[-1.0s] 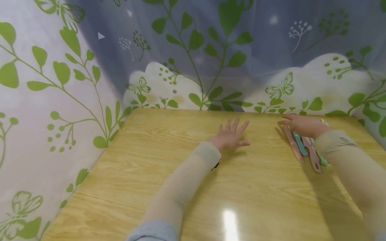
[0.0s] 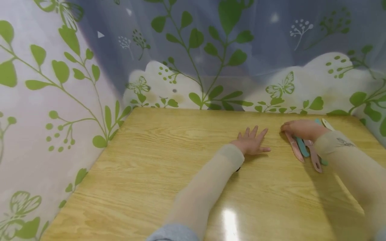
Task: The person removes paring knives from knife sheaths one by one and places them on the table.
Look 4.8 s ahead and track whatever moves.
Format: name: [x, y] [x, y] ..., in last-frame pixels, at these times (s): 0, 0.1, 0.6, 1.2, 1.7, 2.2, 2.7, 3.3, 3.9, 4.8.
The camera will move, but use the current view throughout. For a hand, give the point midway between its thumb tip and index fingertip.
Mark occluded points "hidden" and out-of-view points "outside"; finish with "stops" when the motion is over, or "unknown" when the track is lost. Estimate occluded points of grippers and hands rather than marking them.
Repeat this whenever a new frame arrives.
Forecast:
small pink paring knife with white blade: [291, 140] [290, 140] [279, 141] [277, 139] [271, 140] [260, 150] [251, 158] [250, 163] stops
small pink knife sheath: [299, 154] [297, 155] [269, 146] [266, 142] [260, 141] [247, 149] [237, 157] [236, 161] stops
left hand: [266, 137] [264, 138] [265, 140] [263, 144] [256, 143] [245, 150] [237, 159] [237, 163] stops
right hand: [279, 133] [280, 134] [278, 140] [277, 140] [268, 141] [257, 152] [249, 159] [249, 163] stops

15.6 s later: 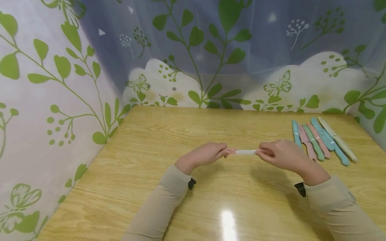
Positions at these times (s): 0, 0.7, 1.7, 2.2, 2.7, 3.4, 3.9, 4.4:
small pink paring knife with white blade: [256, 152] [266, 141] [213, 123] [193, 124] [189, 130] stops
small pink knife sheath: [228, 151] [218, 141] [189, 121] [176, 119] [176, 125] [177, 129] stops
left hand: [226, 153] [217, 144] [191, 123] [179, 118] [176, 125] [176, 130] stops
right hand: [255, 154] [263, 143] [211, 125] [192, 126] [188, 131] [190, 132] [190, 132] [206, 120]

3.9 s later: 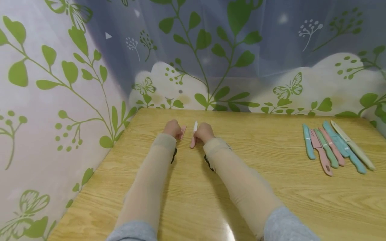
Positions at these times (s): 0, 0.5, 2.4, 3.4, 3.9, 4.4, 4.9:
blue-handled paring knife: [309, 146] [309, 146] hidden hidden hidden [296, 133] [275, 135]
blue knife sheath: [306, 131] [306, 131] hidden hidden hidden [282, 126] [258, 130]
left hand: [181, 134] [181, 135] [182, 134] [181, 135] [179, 125] [188, 111] [215, 115]
right hand: [197, 135] [213, 123] unknown

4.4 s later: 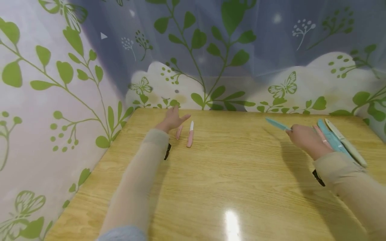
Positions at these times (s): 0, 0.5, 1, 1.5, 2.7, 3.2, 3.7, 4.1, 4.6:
blue-handled paring knife: [291, 131] [270, 133] [254, 140] [247, 145] [247, 152] stops
blue knife sheath: [277, 125] [254, 129] [236, 136] [234, 145] [235, 151] stops
left hand: [185, 111] [211, 115] [229, 129] [238, 145] [237, 155] stops
right hand: [283, 132] [262, 135] [248, 140] [241, 145] [241, 153] stops

